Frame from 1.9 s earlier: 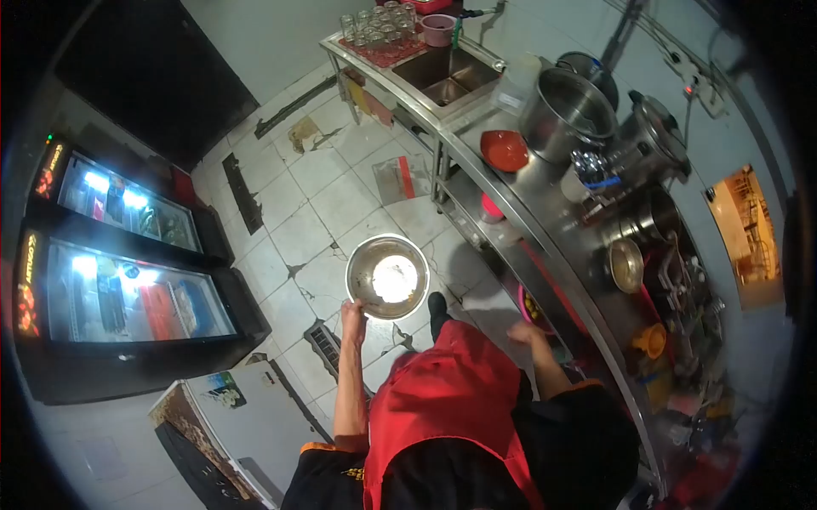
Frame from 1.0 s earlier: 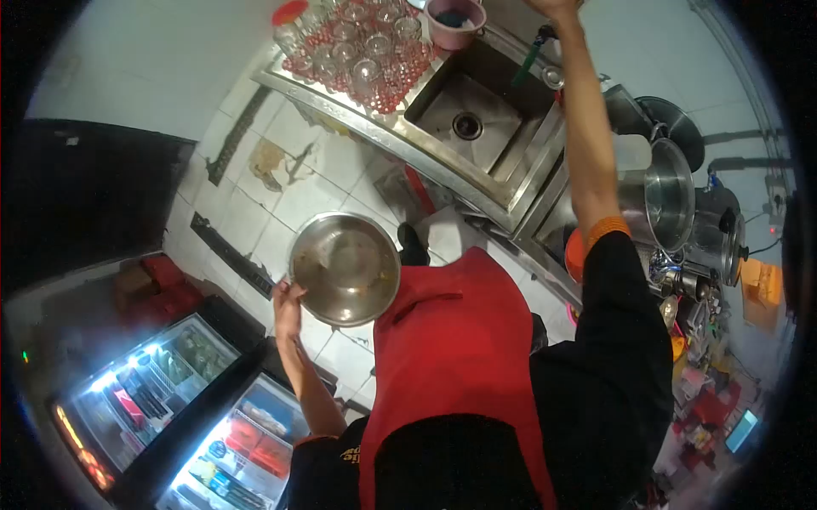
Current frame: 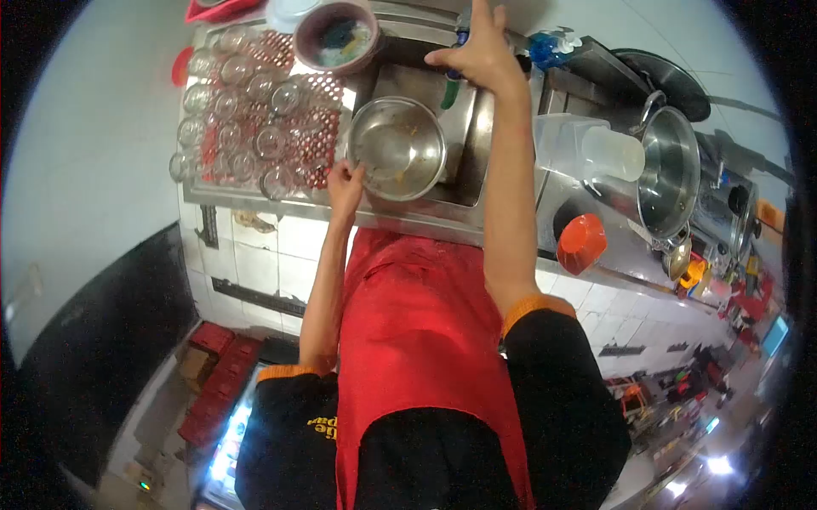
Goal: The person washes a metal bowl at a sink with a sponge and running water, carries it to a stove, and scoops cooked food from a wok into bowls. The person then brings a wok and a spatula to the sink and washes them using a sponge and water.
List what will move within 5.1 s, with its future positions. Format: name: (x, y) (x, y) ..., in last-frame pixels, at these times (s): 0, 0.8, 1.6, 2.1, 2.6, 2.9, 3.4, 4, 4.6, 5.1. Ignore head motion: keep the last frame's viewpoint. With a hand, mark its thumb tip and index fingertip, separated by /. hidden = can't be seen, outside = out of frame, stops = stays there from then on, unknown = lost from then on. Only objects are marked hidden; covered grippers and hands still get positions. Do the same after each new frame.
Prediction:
stainless steel bowl: (397, 149) (449, 110) (440, 104) (434, 105) (435, 99) (437, 130) (441, 104) (438, 121) (432, 120) (428, 141)
dark green scouring sponge: (337, 34) (337, 34) (337, 34) (325, 43) (392, 99) (441, 101) (418, 120) (399, 136) (399, 145) (404, 165)
left hand: (362, 167)/(359, 172) (417, 114)/(419, 115) (415, 110)/(415, 109) (412, 119)/(408, 123) (409, 113)/(410, 109) (411, 111)/(416, 117) (403, 104)/(408, 114) (399, 118)/(403, 122) (399, 131)/(404, 130) (403, 149)/(411, 154)
right hand: (432, 47)/outside (459, 90)/(460, 87) (354, 95)/(357, 85) (319, 44)/(322, 33) (404, 79)/(390, 82) (439, 95)/(449, 94) (409, 115)/(410, 104) (406, 141)/(404, 131) (412, 150)/(406, 133) (406, 163)/(405, 153)

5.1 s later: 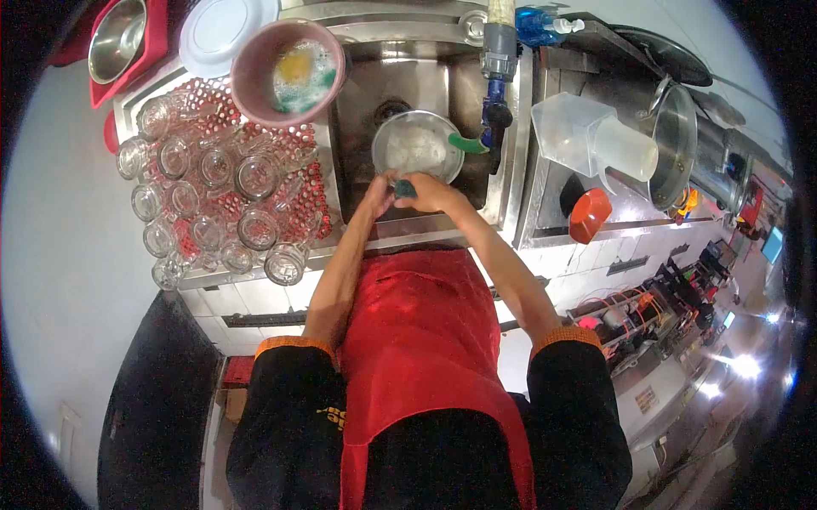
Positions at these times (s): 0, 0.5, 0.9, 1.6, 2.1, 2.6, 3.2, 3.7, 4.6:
stainless steel bowl: (417, 150) (414, 148) (412, 146) (412, 158) (411, 159) (411, 162) (410, 170) (411, 179) (399, 178)
dark green scouring sponge: (403, 189) (407, 183) (404, 175) (432, 159) (390, 173) (398, 168) (386, 193) (378, 194) (406, 210)
left hand: (393, 167)/(403, 168) (367, 142)/(389, 144) (380, 142)/(380, 137) (385, 174)/(369, 147) (388, 186)/(381, 163) (381, 183)/(369, 155) (379, 193)/(368, 171) (380, 202)/(371, 177) (373, 193)/(359, 174)
right hand: (406, 189)/(400, 175) (402, 186)/(392, 175) (401, 181)/(402, 170) (425, 173)/(423, 161) (405, 179)/(398, 165) (401, 174)/(398, 172) (403, 194)/(396, 191) (385, 198)/(383, 195) (412, 205)/(407, 197)

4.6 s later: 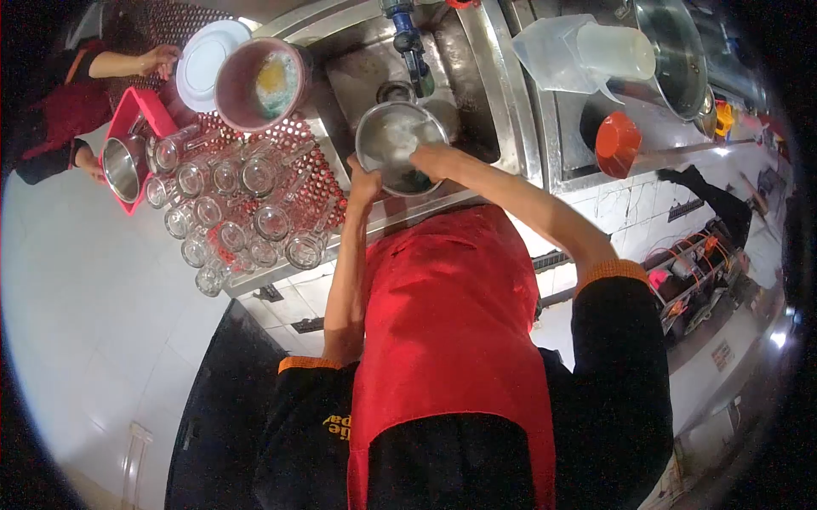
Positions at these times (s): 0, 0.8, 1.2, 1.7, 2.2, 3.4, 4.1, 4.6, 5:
stainless steel bowl: (402, 148) (407, 143) (408, 142) (404, 147) (417, 130) (416, 123) (417, 92) (413, 96) (432, 98)
dark green scouring sponge: (417, 177) (391, 168) (388, 176) (412, 162) (391, 158) hidden (406, 115) hidden hidden
left hand: (379, 168)/(364, 154) (380, 161)/(367, 154) (381, 165)/(365, 154) (379, 169)/(365, 155) (368, 129)/(380, 127) (381, 123)/(374, 112) (393, 93)/(388, 103) (408, 90)/(399, 64) (401, 80)/(400, 68)
right hand: (423, 171)/(418, 165) (390, 170)/(382, 163) (394, 185)/(395, 178) (418, 168)/(408, 163) (384, 157)/(374, 147) (457, 151)/(436, 135) (406, 121)/(406, 103) (413, 84)/(411, 85) (393, 94)/(403, 67)

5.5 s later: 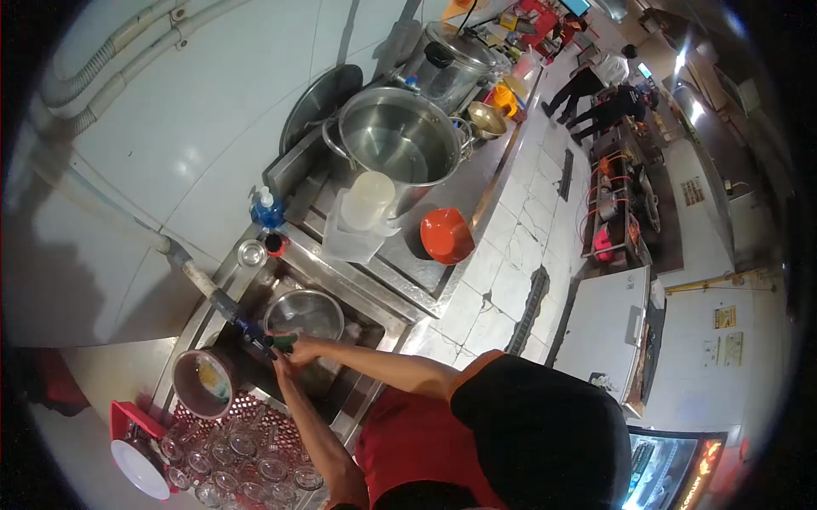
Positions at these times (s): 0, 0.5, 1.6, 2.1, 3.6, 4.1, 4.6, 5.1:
stainless steel bowl: (305, 324) (300, 329) (299, 342) (316, 335) (303, 350) (302, 344) (303, 344) (320, 345)
dark green scouring sponge: hidden (297, 368) (314, 352) hidden (294, 335) (298, 363) (307, 363) (302, 355)
left hand: (270, 341)/(280, 335) (268, 349)/(284, 339) (268, 359)/(272, 354) (291, 358)/(293, 361) (282, 368)/(278, 367) (278, 363)/(278, 365) (278, 363)/(273, 363) (289, 363)/(286, 362)
right hand: (287, 359)/(273, 348) (307, 377)/(288, 367) (314, 360)/(312, 356) (284, 338)/(286, 334) (289, 329)/(282, 331) (298, 359)/(285, 355) (314, 362)/(313, 355) (312, 364)/(306, 352)

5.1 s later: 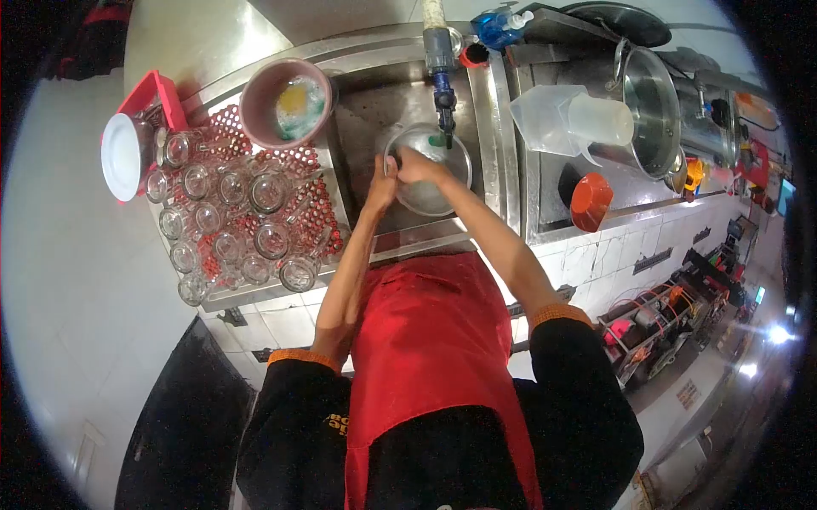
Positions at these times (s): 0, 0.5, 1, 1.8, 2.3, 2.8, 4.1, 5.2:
stainless steel bowl: (428, 168) (397, 148) (406, 146) (407, 114) (424, 149) (422, 177) (434, 158) (418, 152)
dark green scouring sponge: (397, 161) (382, 172) (403, 165) (444, 153) (404, 129) hidden (389, 157) (402, 186)
left hand: (387, 157)/(377, 152) (366, 145)/(356, 141) (374, 140)/(366, 137) (414, 141)/(424, 140) (414, 175)/(430, 171) (398, 196)/(413, 203) (402, 179)/(401, 162) (386, 156)/(378, 130)
right hand: (399, 175)/(402, 160) (387, 173)/(383, 156) (415, 163)/(410, 153) (442, 134)/(441, 142) (402, 131)/(400, 111) (438, 138)/(427, 142) (389, 161)/(385, 145) (403, 186)/(409, 171)

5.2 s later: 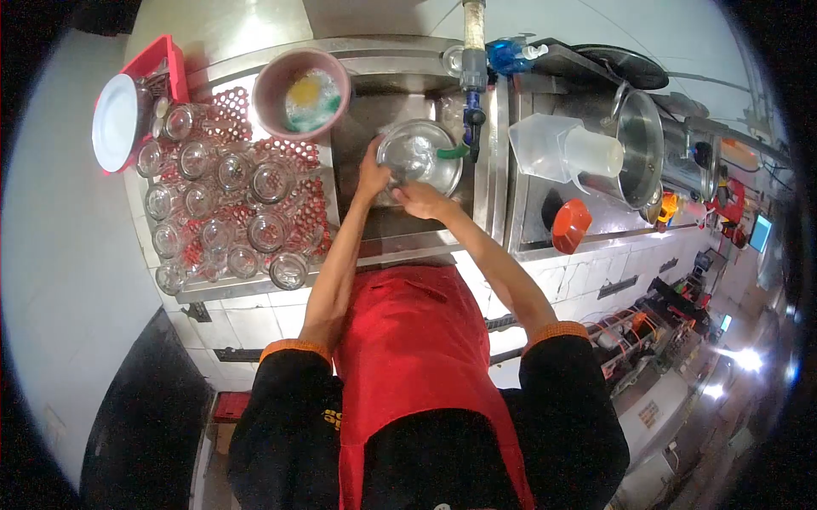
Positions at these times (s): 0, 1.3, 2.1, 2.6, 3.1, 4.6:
stainless steel bowl: (419, 162) (419, 158) (425, 157) (431, 161) (429, 155) (407, 134)
dark green scouring sponge: (397, 194) (410, 169) (417, 168) (414, 146) hidden hidden
left hand: (387, 163)/(382, 136) (384, 161)/(377, 143) (393, 170)/(384, 151) (397, 172)/(392, 156) (396, 157)/(392, 138) (384, 155)/(384, 151)
right hand: (399, 194)/(405, 180) (411, 168)/(411, 164) (427, 145)/(426, 145) (406, 162)/(421, 133) (423, 167)/(423, 158) (440, 151)/(442, 156)

